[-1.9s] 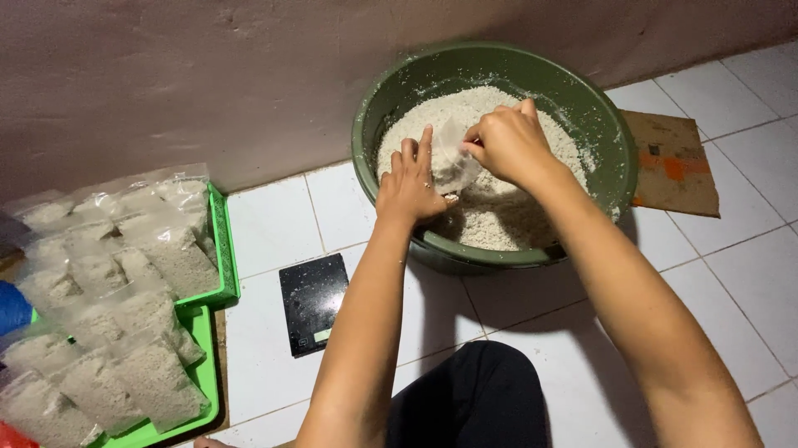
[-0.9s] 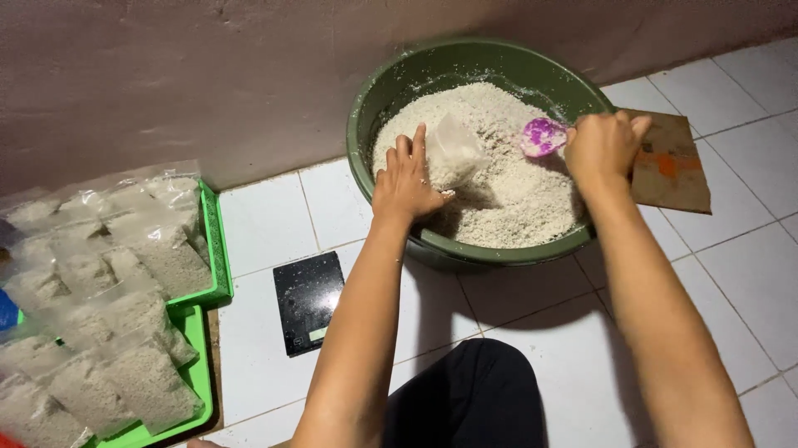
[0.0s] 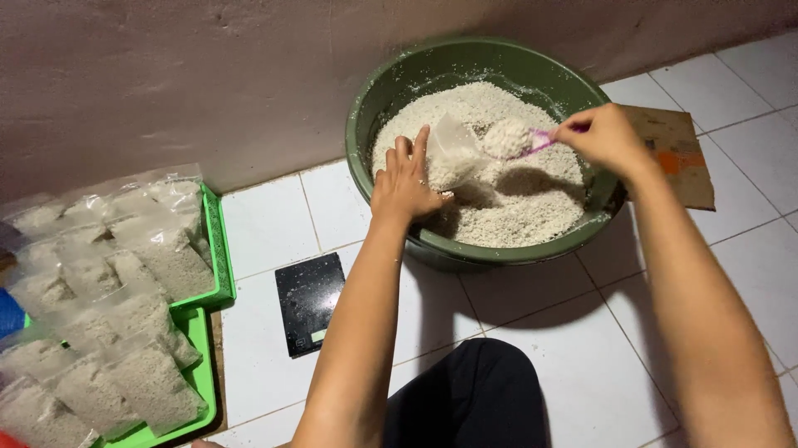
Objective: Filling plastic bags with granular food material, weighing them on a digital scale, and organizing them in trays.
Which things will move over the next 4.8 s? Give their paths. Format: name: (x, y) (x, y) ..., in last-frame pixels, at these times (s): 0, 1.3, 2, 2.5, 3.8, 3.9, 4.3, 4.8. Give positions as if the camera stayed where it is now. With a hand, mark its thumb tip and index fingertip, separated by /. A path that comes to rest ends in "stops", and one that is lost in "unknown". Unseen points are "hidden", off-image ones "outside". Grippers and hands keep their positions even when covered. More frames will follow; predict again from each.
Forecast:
purple plastic scoop: (539, 139) (477, 126) (517, 114) (528, 159) (469, 129) (464, 132) (467, 130) (460, 135)
right hand: (557, 139)/(557, 138) (492, 110)/(499, 117) (532, 102)/(543, 95) (539, 151)/(547, 154) (473, 131)/(482, 123) (467, 134)/(476, 127) (480, 114)/(487, 119) (479, 124)/(485, 130)

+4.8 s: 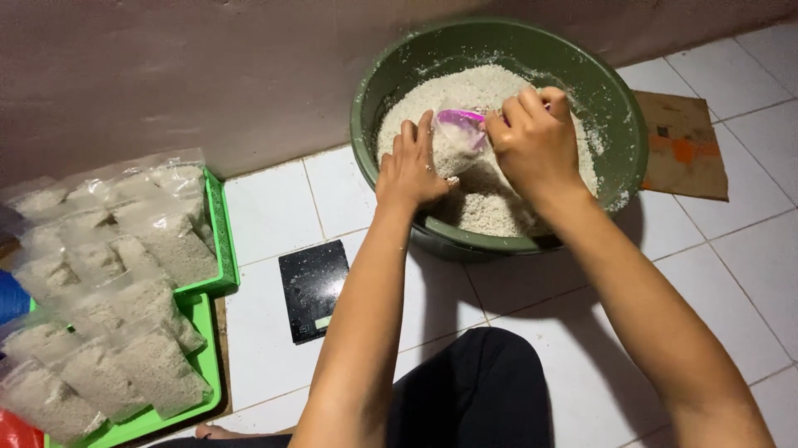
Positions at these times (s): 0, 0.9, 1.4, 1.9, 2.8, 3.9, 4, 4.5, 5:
purple plastic scoop: (474, 122) (536, 155) (543, 150) stops
clear plastic bag: (456, 143) (460, 142) (457, 139) (502, 124) (505, 136) (290, 256) (290, 258) (300, 258) (307, 262)
left hand: (439, 188)/(426, 109) (440, 186)/(427, 116) (461, 183)/(427, 114) (445, 152)/(429, 119) (455, 150)/(446, 124) (258, 257)/(260, 253) (261, 263)/(263, 259) (274, 266)/(273, 259) (216, 317)/(190, 290)
right hand: (494, 110)/(500, 117) (523, 153)/(530, 142) (483, 140)/(485, 139) (546, 95)/(539, 88) (545, 103)/(543, 102) (308, 229)/(306, 228) (308, 235)/(305, 233) (318, 237)/(315, 229) (396, 264)/(393, 253)

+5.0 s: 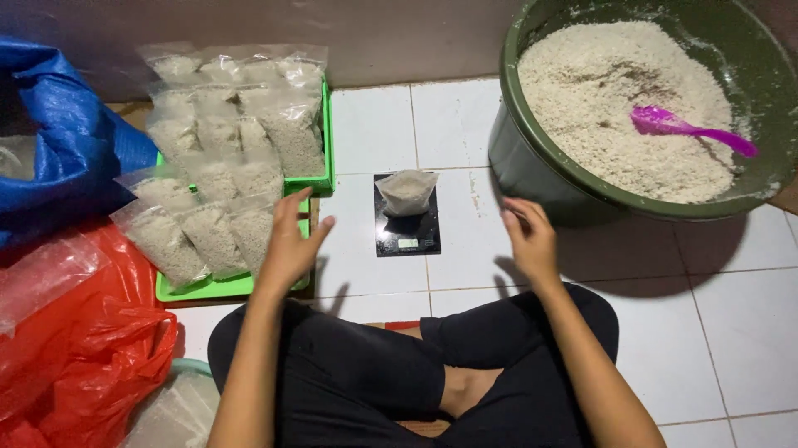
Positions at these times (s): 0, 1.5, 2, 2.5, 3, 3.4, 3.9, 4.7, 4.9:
left hand: (334, 220)/(311, 190) (322, 266)/(320, 252) (352, 242)/(342, 216) (410, 198)/(411, 184) (397, 194)/(405, 190) (389, 196)/(399, 192) (391, 199)/(393, 188) (391, 198)/(390, 182) (392, 197)/(389, 179)
right hand: (504, 214)/(502, 202) (444, 203)/(447, 190) (431, 189)/(433, 175) (428, 190)/(425, 186) (422, 193)/(419, 187) (422, 194)/(420, 188) (422, 192)/(421, 188) (410, 199)/(411, 190) (410, 198)/(410, 189)

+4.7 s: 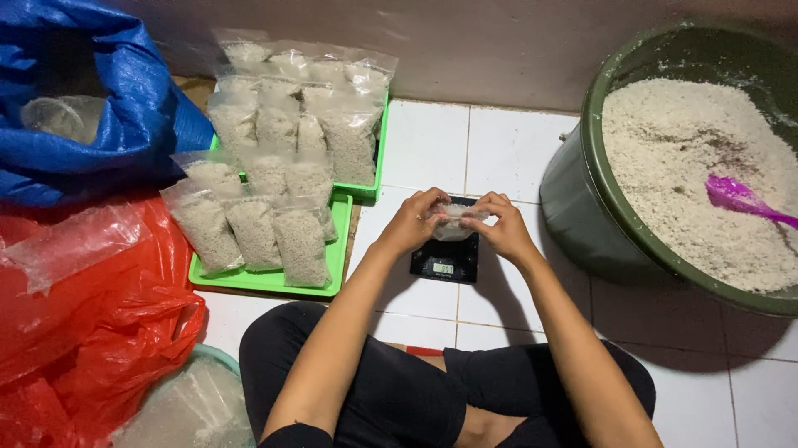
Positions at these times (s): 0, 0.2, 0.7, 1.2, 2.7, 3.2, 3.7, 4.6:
clear plastic bag: (454, 221) (454, 220) (458, 223) (400, 214) (212, 235) (220, 246) stops
left hand: (445, 220)/(447, 203) (447, 220)/(448, 201) (446, 220)/(445, 201) (420, 252)/(357, 214) (234, 260)/(163, 234) (223, 321)/(203, 305) (166, 353)/(160, 345) (141, 241)/(99, 192)
right hand: (464, 224)/(466, 215) (464, 223)/(465, 214) (476, 221)/(475, 215) (421, 217)/(421, 209) (355, 276)/(357, 267) (486, 303)/(481, 295) (496, 301)/(494, 292) (515, 289)/(512, 285)

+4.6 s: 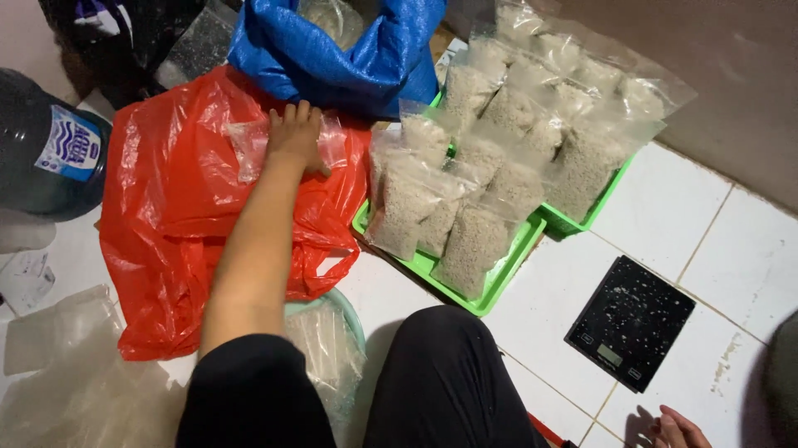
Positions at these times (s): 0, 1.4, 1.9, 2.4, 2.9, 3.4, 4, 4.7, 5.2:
clear plastic bag: (287, 146) outside outside outside outside outside outside outside outside
left hand: (327, 175)/(315, 111) outside outside outside outside outside outside outside outside
right hand: (670, 420)/(664, 411) outside/(711, 440) outside outside outside outside outside outside outside

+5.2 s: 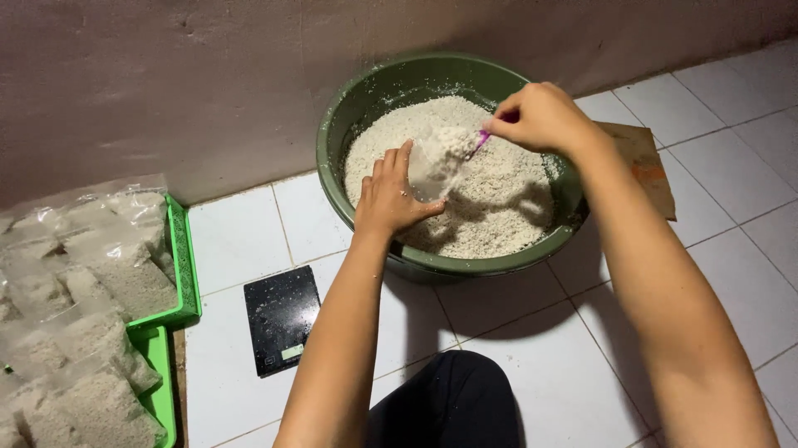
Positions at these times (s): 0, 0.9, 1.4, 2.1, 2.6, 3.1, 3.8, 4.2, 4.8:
purple plastic scoop: (478, 141) (546, 157) (485, 185) (511, 135) (447, 150) (536, 134) (491, 176) (492, 173) (516, 122)
right hand: (488, 127)/(497, 126) (561, 153)/(570, 154) (495, 181)/(497, 185) (527, 135)/(533, 139) (463, 140)/(474, 141) (556, 128)/(571, 125) (506, 171)/(509, 173) (501, 171)/(503, 172) (537, 116)/(541, 116)

